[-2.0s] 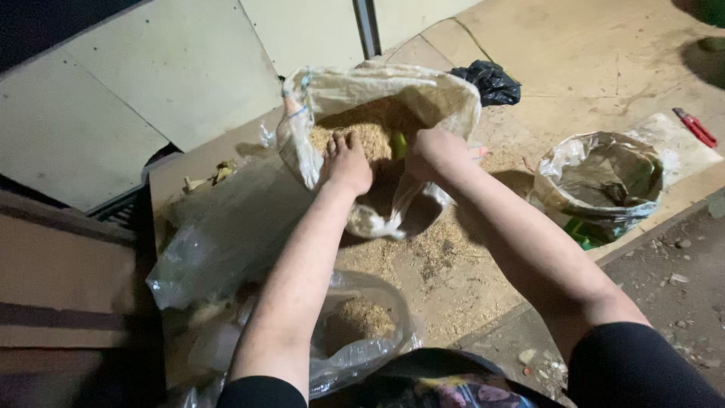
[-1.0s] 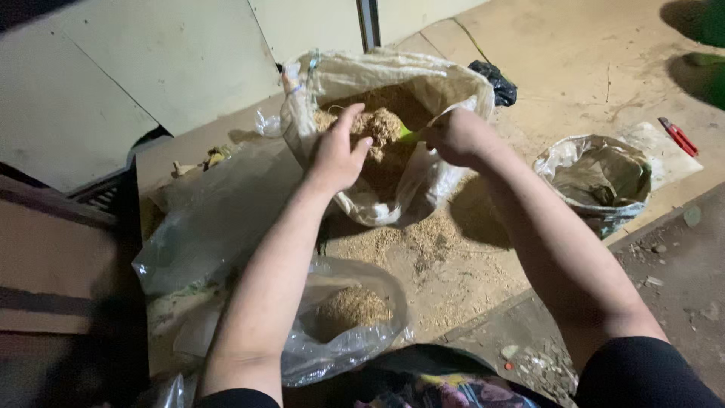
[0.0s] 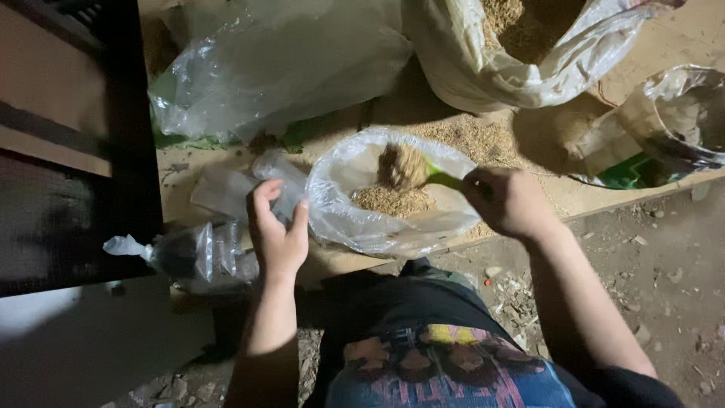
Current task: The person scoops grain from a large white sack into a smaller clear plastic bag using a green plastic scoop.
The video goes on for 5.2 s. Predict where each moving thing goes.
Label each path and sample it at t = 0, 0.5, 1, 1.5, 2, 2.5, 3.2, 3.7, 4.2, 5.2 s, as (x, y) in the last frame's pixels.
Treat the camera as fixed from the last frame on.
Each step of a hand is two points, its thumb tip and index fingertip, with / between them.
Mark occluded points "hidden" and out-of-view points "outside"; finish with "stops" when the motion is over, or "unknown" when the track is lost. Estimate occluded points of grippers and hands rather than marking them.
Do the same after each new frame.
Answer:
green plastic scoop: (431, 172) (565, 61) (513, 36) (569, 10) (560, 4) (523, 28) (574, 8) (524, 82) (433, 172) outside
left hand: (304, 203)/(279, 183) (317, 179)/(302, 158) (407, 161)/(395, 127) (519, 50)/outside (462, 42)/outside (505, 30)/outside outside (390, 116)/(378, 93) (331, 203)/(296, 175) (428, 172)/(409, 131)
right hand: (465, 191)/(466, 186) (592, 123)/(597, 113) (550, 47)/(557, 56) (572, 6)/(588, 30) (562, 26)/(559, 42) (541, 40)/(532, 40) (600, 7)/(599, 12) (568, 82)/(559, 86) (466, 183)/(469, 178) (604, 3)/(600, 21)

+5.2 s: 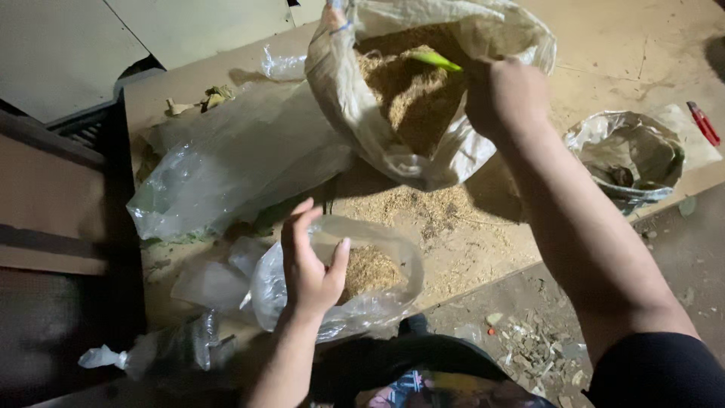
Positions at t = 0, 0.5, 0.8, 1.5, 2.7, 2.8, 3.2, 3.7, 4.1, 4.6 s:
green plastic scoop: (437, 61) (464, 53) (461, 50) (444, 86) (422, 169) (411, 200) (396, 179) (453, 124) (476, 75) (471, 67)
left hand: (344, 239)/(317, 210) (420, 117)/(414, 66) (404, 93)/(416, 59) (419, 91)/(412, 55) (303, 212)/(284, 191) (287, 240)/(261, 220) (249, 287)/(226, 269) (284, 250)/(256, 224) (359, 207)/(341, 174) (441, 119)/(444, 76)
right hand: (476, 74)/(481, 85) (485, 72)/(489, 80) (475, 80)/(478, 88) (453, 93)/(467, 92) (463, 158)/(450, 157) (439, 191)/(428, 194) (439, 201)/(438, 196) (497, 129)/(498, 135) (521, 84)/(529, 94) (473, 94)/(479, 102)

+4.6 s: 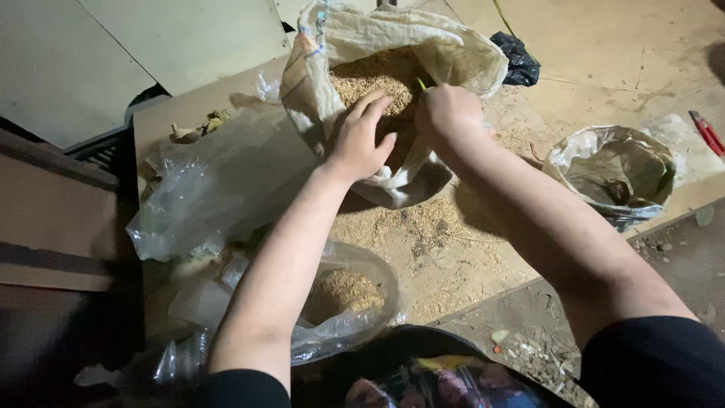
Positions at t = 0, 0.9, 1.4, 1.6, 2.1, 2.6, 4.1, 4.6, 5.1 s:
green plastic scoop: (423, 85) hidden hidden (412, 108) (412, 112) (343, 257) (438, 102) hidden hidden
left hand: (394, 134)/(391, 95) (395, 127)/(380, 86) (384, 100)/(380, 73) (343, 98)/(364, 69) (312, 150)/(309, 120) (238, 292)/(215, 271) (388, 144)/(384, 103) (378, 128)/(390, 101) (389, 131)/(379, 98)
right hand: (426, 110)/(434, 117) (417, 112)/(415, 78) (406, 121)/(427, 121) (421, 113)/(432, 118) (422, 111)/(430, 119) (360, 259)/(362, 256) (454, 117)/(468, 123) (424, 115)/(430, 121) (421, 112)/(419, 100)

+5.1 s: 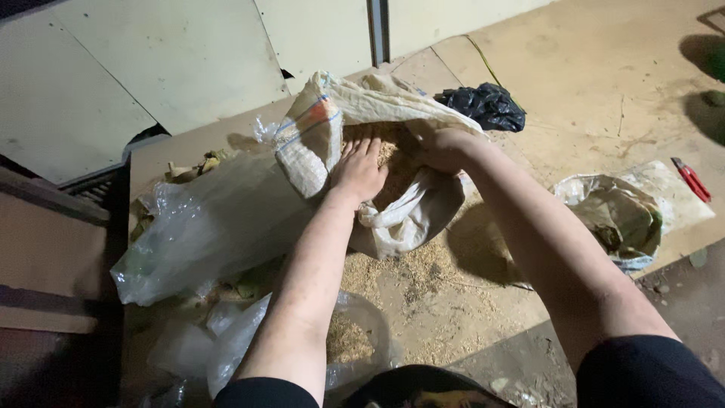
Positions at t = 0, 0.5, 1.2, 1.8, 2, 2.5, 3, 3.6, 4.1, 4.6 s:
green plastic scoop: hidden hidden hidden hidden hidden (400, 163) (402, 156) (371, 201) (359, 292) (454, 190)
left hand: (383, 168)/(374, 138) (378, 172)/(374, 135) (369, 158)/(362, 134) (359, 147)/(356, 138) (358, 146)/(360, 142) (365, 146)/(365, 130) (346, 152)/(345, 137) (279, 193)/(290, 172) (256, 327)/(258, 292) (240, 318)/(251, 321)
right hand: (413, 151)/(411, 140) (407, 169)/(420, 163) (417, 170)/(413, 168) (412, 168)/(399, 162) (413, 173)/(401, 169) (405, 167)/(421, 158) (412, 158)/(420, 152) (395, 192)/(395, 187) (387, 293)/(389, 284) (485, 227)/(490, 233)

